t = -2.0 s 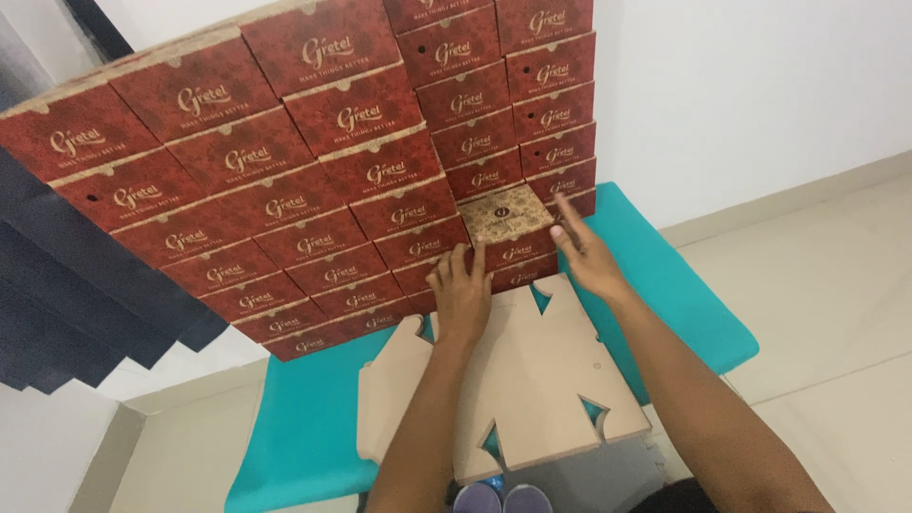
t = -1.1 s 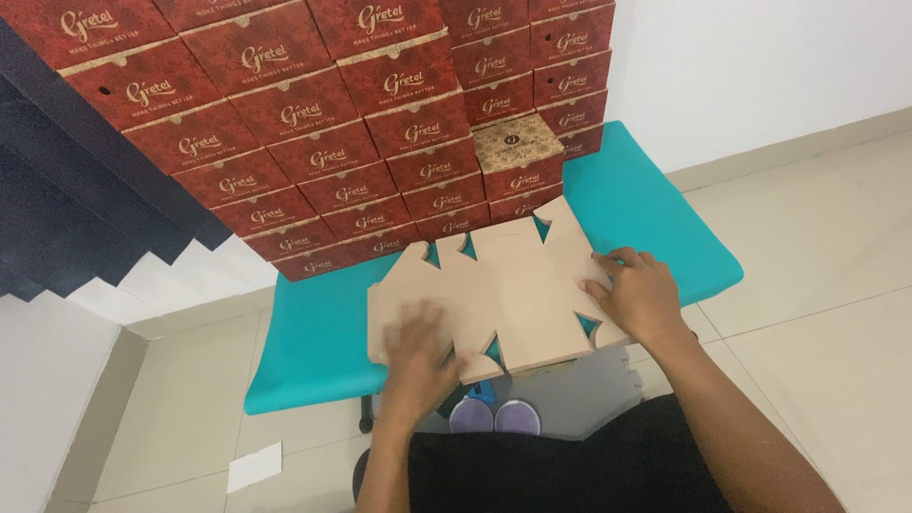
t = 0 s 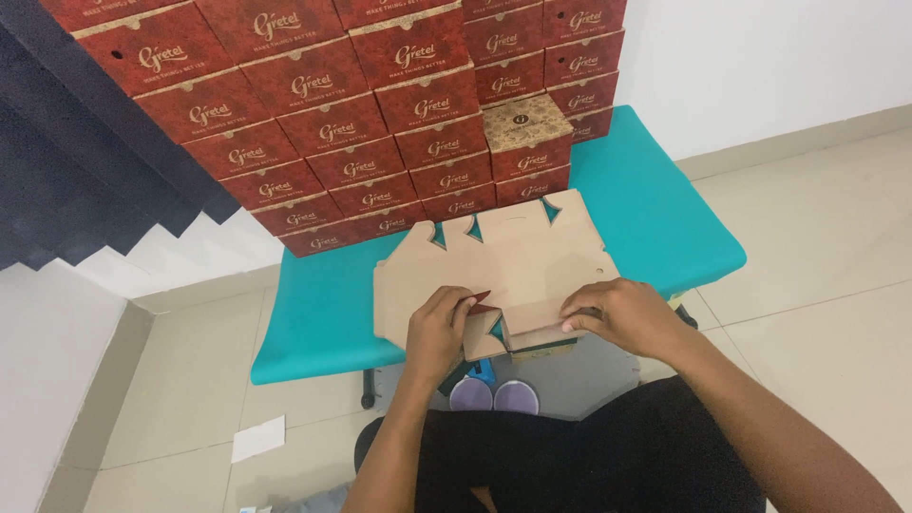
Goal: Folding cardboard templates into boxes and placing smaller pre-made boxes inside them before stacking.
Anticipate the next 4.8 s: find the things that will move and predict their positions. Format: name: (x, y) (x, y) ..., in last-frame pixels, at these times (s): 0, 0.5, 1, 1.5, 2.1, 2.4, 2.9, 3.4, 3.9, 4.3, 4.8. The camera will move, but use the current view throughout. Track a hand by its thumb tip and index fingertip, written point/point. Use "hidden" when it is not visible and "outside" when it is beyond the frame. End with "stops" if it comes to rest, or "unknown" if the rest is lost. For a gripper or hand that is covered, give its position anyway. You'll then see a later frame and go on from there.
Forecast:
red and gold cardboard box template: (502, 271) (508, 263) (511, 264) (510, 268) (515, 267) (520, 269) (522, 263) (523, 268) (522, 261) (520, 258) (531, 257)
left hand: (470, 302)/(472, 302) (450, 249)/(455, 243) (478, 303)/(477, 288) (478, 292)/(481, 289) (493, 297)/(497, 294) (512, 303)/(516, 303) (520, 295)/(525, 295) (492, 303)/(502, 286) (518, 293)/(522, 297) (520, 295)/(522, 297) (521, 304)/(527, 301)
right hand: (571, 321)/(568, 317) (545, 307)/(536, 281) (542, 278)/(534, 285) (541, 287)/(539, 294) (538, 302)/(531, 297) (545, 300)/(530, 297) (538, 285)/(524, 276) (635, 364)/(583, 308) (557, 292)/(558, 291) (543, 294)/(530, 284) (562, 309)/(554, 309)

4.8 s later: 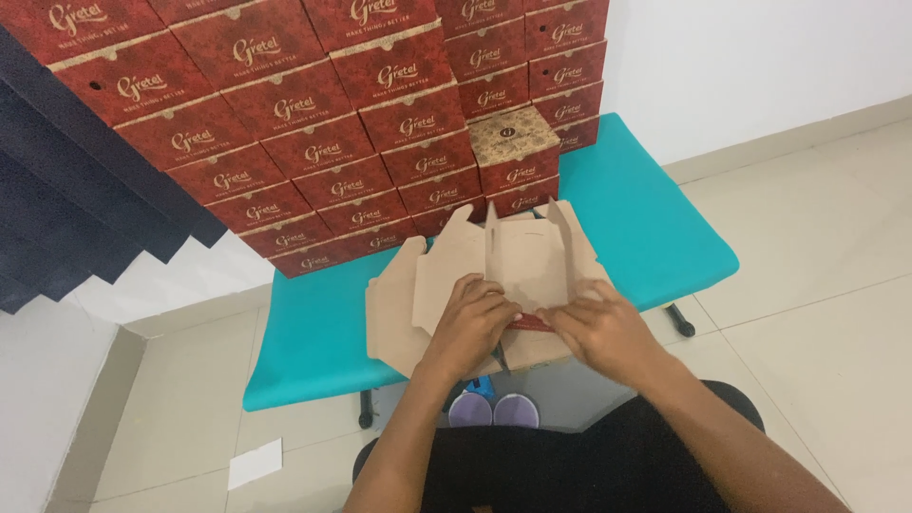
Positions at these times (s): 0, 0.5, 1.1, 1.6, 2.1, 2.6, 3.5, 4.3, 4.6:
red and gold cardboard box template: (522, 268) (509, 296) (514, 291) (519, 282) (516, 277) (517, 271) (516, 268) (508, 267) (507, 283)
left hand: (514, 316)/(519, 312) (480, 322)/(484, 302) (500, 353)/(504, 351) (478, 336)/(477, 331) (494, 323)/(490, 314) (509, 323)/(514, 305) (502, 308)/(503, 301) (517, 330)/(508, 314) (431, 236)/(417, 233)
right hand: (555, 319)/(547, 320) (459, 241)/(461, 217) (553, 331)/(542, 331) (540, 301)/(534, 304) (519, 296)/(499, 287) (552, 293)/(547, 300) (548, 280)/(543, 283) (559, 308)/(543, 306) (601, 248)/(620, 216)

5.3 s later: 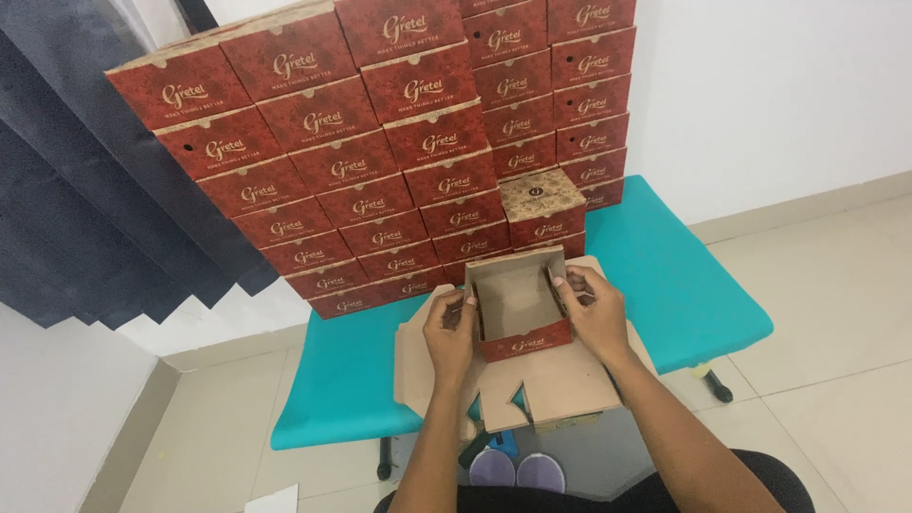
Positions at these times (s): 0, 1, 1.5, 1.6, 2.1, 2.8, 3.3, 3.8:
left hand: (472, 299)/(468, 295) (472, 312)/(462, 297) (470, 313)/(472, 296) (474, 316)/(477, 301) (493, 314)/(484, 307) (498, 321)/(488, 307) (485, 325)/(491, 302) (486, 320)/(492, 304)
right hand: (561, 280)/(568, 269) (571, 285)/(562, 312) (555, 305)/(545, 292) (555, 308)/(546, 298) (552, 309)/(539, 301) (552, 303)/(539, 299) (550, 312)/(540, 310) (546, 305)/(538, 301)

